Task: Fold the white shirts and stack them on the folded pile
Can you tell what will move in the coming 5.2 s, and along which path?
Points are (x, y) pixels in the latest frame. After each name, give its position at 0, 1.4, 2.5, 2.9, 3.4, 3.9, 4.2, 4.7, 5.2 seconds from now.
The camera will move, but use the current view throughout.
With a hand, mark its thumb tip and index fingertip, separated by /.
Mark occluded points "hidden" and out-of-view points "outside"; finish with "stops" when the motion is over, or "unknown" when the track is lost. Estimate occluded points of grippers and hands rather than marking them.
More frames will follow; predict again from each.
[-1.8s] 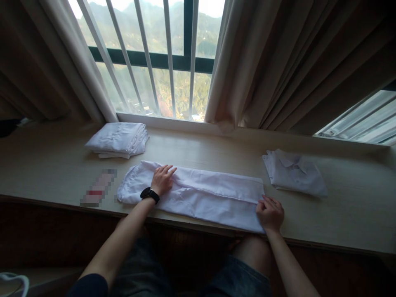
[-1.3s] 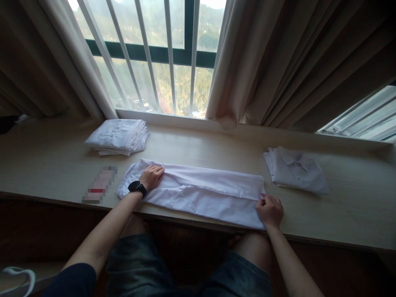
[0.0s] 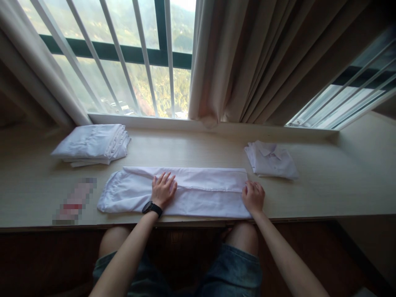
left hand: (176, 185)/(177, 177) (177, 188)/(181, 181) (176, 189)/(180, 181) (177, 189)/(179, 180) (176, 189)/(177, 185) (173, 190)/(171, 180) (158, 179)/(157, 170) (167, 181)/(168, 171) (178, 193)/(181, 183)
right hand: (246, 188)/(245, 182) (252, 190)/(253, 190) (255, 186)/(256, 186) (256, 188)/(256, 189) (254, 188)/(253, 187) (249, 186)/(252, 190) (247, 186)/(252, 187) (246, 184)/(247, 189) (247, 183)/(248, 184)

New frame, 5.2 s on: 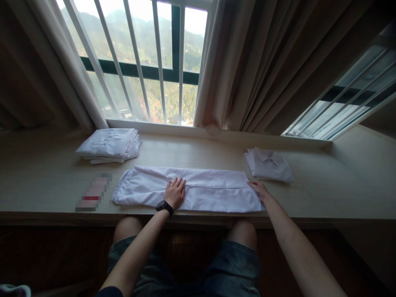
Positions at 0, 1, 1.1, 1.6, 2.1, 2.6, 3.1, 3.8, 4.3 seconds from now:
white collared shirt: (188, 189) (165, 188) stops
left hand: (185, 188)/(187, 181) (180, 186)/(182, 182) (180, 185)/(182, 182) (179, 184)/(181, 182) (181, 195)/(181, 196) (181, 193)/(183, 193) (180, 192)/(182, 192) (179, 199)/(181, 193) (184, 214)/(187, 200)
right hand: (246, 183)/(248, 184) (185, 182)/(186, 177) (184, 183)/(185, 179) (189, 183)/(187, 180) (182, 185)/(186, 183) (185, 186)/(184, 181) (184, 184)/(181, 180) (182, 190)/(182, 181) (182, 186)/(183, 176)

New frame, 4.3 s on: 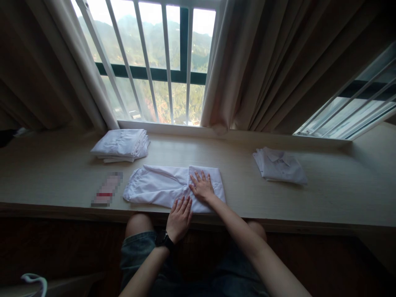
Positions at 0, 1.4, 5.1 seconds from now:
white collared shirt: (175, 187) (176, 188) (177, 195)
left hand: (192, 212)/(195, 198) (195, 193)/(195, 183) (142, 198)/(137, 192)
right hand: (190, 184)/(190, 175) (198, 194)/(199, 183) (195, 191)/(192, 190)

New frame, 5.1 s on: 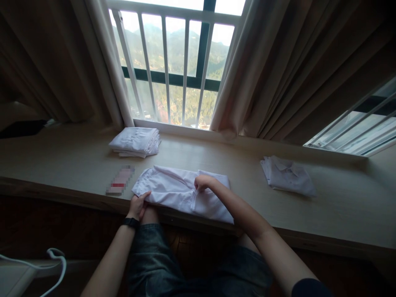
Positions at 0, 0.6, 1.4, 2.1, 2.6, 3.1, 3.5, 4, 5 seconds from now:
white collared shirt: (184, 192) (184, 192) (182, 191) (188, 193) (205, 193) (207, 190) (214, 191) (214, 194) (207, 189)
left hand: (152, 191)/(148, 185) (152, 192)/(147, 185) (149, 190)/(146, 185) (155, 178)/(154, 173) (196, 186)/(197, 172) (210, 216)/(219, 200) (193, 210)/(204, 196) (189, 212)/(198, 195) (212, 222)/(212, 207)
right hand: (201, 191)/(198, 190) (202, 189)/(197, 189) (197, 186)/(196, 178) (195, 192)/(196, 183) (217, 184)/(209, 179) (211, 192)/(212, 188) (231, 198)/(229, 190) (233, 207)/(232, 197) (220, 197)/(218, 185)

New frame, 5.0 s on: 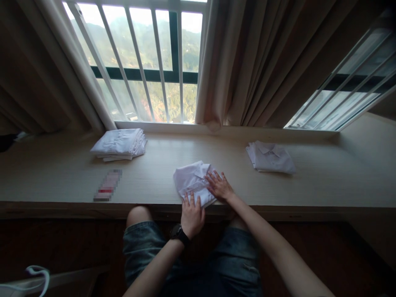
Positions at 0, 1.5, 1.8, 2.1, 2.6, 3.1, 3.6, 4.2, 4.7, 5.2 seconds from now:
left hand: (202, 211)/(201, 197) (181, 187)/(179, 186) (187, 173)/(182, 170) (185, 174)/(179, 172) (182, 177)/(179, 173) (195, 189)/(195, 180) (189, 181)/(186, 173) (190, 178)/(187, 171) (199, 187)/(201, 178) (199, 190)/(200, 180)
right hand: (209, 187)/(206, 176) (224, 188)/(223, 189) (219, 179)/(219, 178) (218, 179)/(219, 177) (220, 182)/(220, 179) unknown

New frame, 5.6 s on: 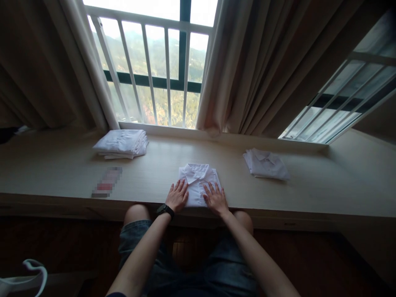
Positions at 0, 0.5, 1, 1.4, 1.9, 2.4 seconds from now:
left hand: (188, 193)/(189, 183) (177, 185)/(178, 178) (184, 189)/(185, 180) (183, 188)/(183, 180) (187, 190)/(186, 181) (187, 190)/(187, 182)
right hand: (204, 196)/(204, 186) (225, 198)/(226, 190) (215, 175)/(215, 178) (214, 175)/(215, 177) (205, 181)/(205, 174) (204, 192)/(203, 183)

